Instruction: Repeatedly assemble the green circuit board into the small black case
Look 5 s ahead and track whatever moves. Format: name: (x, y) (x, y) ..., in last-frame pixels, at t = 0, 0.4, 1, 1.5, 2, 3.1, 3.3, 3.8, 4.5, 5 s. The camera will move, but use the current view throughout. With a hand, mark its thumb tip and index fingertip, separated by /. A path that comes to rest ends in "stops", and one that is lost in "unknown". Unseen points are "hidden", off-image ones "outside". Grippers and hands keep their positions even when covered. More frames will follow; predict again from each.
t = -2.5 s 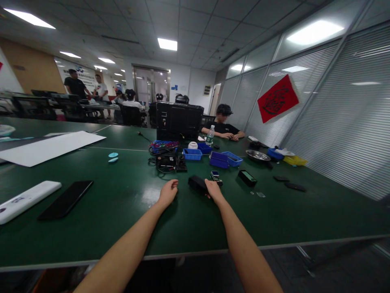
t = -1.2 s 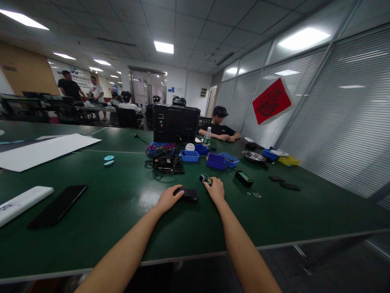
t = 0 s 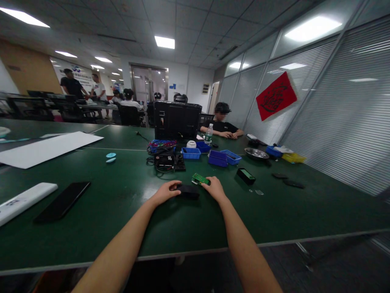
small black plastic case: (187, 191) (185, 184) (188, 187) (186, 189) (186, 190) (204, 178) (196, 175) (195, 180) (176, 183) (162, 183)
green circuit board: (200, 179) (201, 179) (194, 173) (190, 181) (187, 184) (204, 176) hidden hidden hidden hidden
left hand: (180, 192)/(182, 183) (179, 187)/(177, 178) (179, 191)/(179, 179) (179, 191)/(179, 178) (179, 191)/(178, 177) (177, 189)/(177, 178) (177, 189)/(178, 179) (178, 188)/(178, 180) (180, 190)/(174, 174) (164, 190)/(156, 177)
right hand: (202, 183)/(205, 179) (202, 183)/(205, 179) (198, 180)/(197, 172) (194, 185)/(193, 177) (193, 186)/(192, 178) (206, 179)/(205, 174) (199, 184)/(194, 181) (200, 178)/(201, 172) (188, 181)/(185, 181) (198, 179)/(196, 181)

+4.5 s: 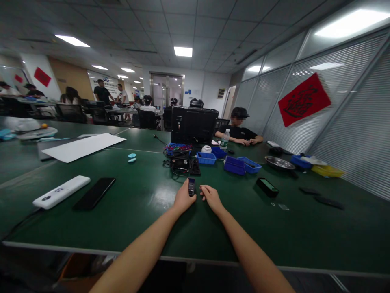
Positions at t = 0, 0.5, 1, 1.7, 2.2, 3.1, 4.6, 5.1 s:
small black plastic case: (192, 187) (178, 186) (139, 180) (130, 177) (162, 182) (203, 188) (241, 175) (209, 191)
left hand: (195, 195)/(190, 178) (180, 193)/(172, 179) (142, 186)/(134, 175) (134, 182)/(126, 175) (165, 188)/(158, 177) (194, 183)/(192, 177) (194, 182)/(196, 183) (194, 182)/(197, 184)
right hand: (204, 187)/(200, 186) (214, 186)/(212, 188) (213, 188)/(212, 189) (213, 188)/(211, 189) (212, 189)/(210, 190) (199, 193)/(207, 180) (238, 178)/(244, 177) (216, 188)/(213, 193)

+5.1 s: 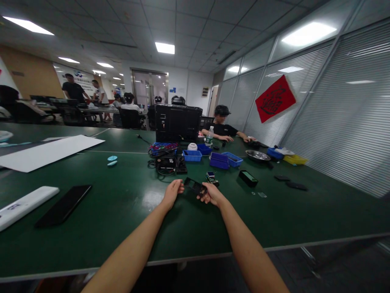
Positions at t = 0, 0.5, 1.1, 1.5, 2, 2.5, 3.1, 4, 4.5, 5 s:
small black plastic case: (195, 187) (195, 191) (195, 192) (195, 191) (196, 191) (196, 191) (196, 193) (194, 192) (195, 193) (202, 182)
green circuit board: (211, 178) (211, 178) (212, 178) (217, 177) (216, 177) (218, 177) (217, 178) (197, 182) (196, 188) (202, 179)
left hand: (180, 180)/(183, 181) (184, 186)/(183, 182) (189, 192)/(191, 186) (188, 191)/(191, 186) (188, 191)/(190, 187) (188, 191)/(190, 187) (189, 195)/(188, 182) (190, 196)/(188, 184) (190, 196)/(189, 184) (185, 191)/(184, 181)
right hand: (202, 183)/(199, 189) (205, 181)/(206, 189) (211, 183)/(215, 178) (216, 180)/(223, 179) (217, 179)/(220, 180) (214, 180)/(224, 177) (218, 182)/(224, 179) (203, 188)/(200, 179) (201, 191)/(198, 182) (201, 185)/(206, 180)

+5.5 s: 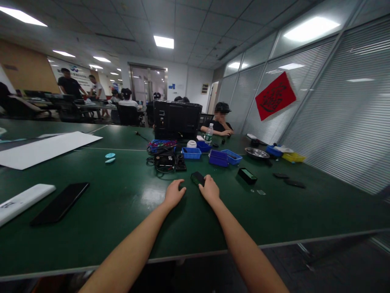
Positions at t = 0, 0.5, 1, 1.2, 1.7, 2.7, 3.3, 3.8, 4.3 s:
small black plastic case: (198, 179) (200, 178) (198, 178) (199, 181) (182, 180) (148, 183) (102, 180) (111, 181) (146, 182)
left hand: (184, 188)/(184, 180) (184, 188)/(185, 182) (184, 188)/(185, 182) (184, 188)/(185, 182) (188, 188)/(179, 174) (150, 189)/(142, 176) (105, 182)/(92, 178) (115, 185)/(104, 182) (147, 186)/(143, 181)
right hand: (201, 183)/(204, 178) (203, 184)/(206, 178) (194, 183)/(198, 176) (207, 177)/(206, 173) (189, 186)/(185, 183) (201, 182)/(199, 180) (201, 182)/(199, 180) stops

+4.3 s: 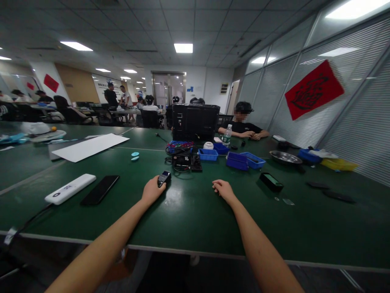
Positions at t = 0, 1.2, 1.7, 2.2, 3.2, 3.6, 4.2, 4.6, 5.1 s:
small black plastic case: (165, 179) (211, 184) (224, 179) (238, 180) (224, 173) (211, 185) (209, 189) (212, 193) (212, 192)
green circuit board: hidden hidden hidden hidden hidden (232, 179) (232, 179) (231, 178) (222, 182)
left hand: (165, 183)/(161, 178) (208, 194)/(209, 184) (200, 190)/(205, 186) unknown
right hand: (215, 185)/(212, 183) (213, 181)/(214, 176) (224, 183)/(228, 176) (236, 183)/(244, 181) (227, 175)/(227, 172) (220, 178)/(216, 188) (217, 182)/(213, 182) (231, 181)/(236, 184) (224, 182)/(228, 182)

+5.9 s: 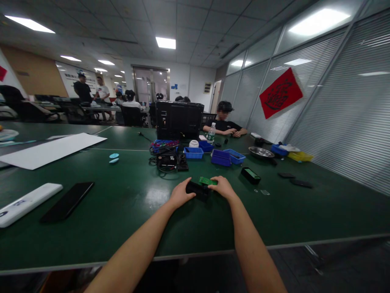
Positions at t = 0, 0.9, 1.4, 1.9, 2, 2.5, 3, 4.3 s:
small black plastic case: (198, 190) (197, 190) (197, 189) (208, 180) (207, 179) (202, 180) (195, 180) (163, 180)
green circuit board: (208, 181) (198, 183) (198, 185) (209, 176) (208, 176) hidden hidden hidden
left hand: (194, 195)/(191, 178) (193, 195)/(190, 178) (191, 192)/(188, 177) (190, 189)/(188, 178) (190, 190)/(188, 178) (190, 189)/(189, 179) (184, 185)/(184, 176) (165, 186)/(160, 175)
right hand: (209, 187)/(211, 180) (203, 188)/(202, 182) (201, 190)/(201, 183) (211, 177)/(214, 180) (210, 179)/(213, 179) (205, 186)/(207, 178) (196, 183)/(198, 179) (203, 182)/(201, 182)

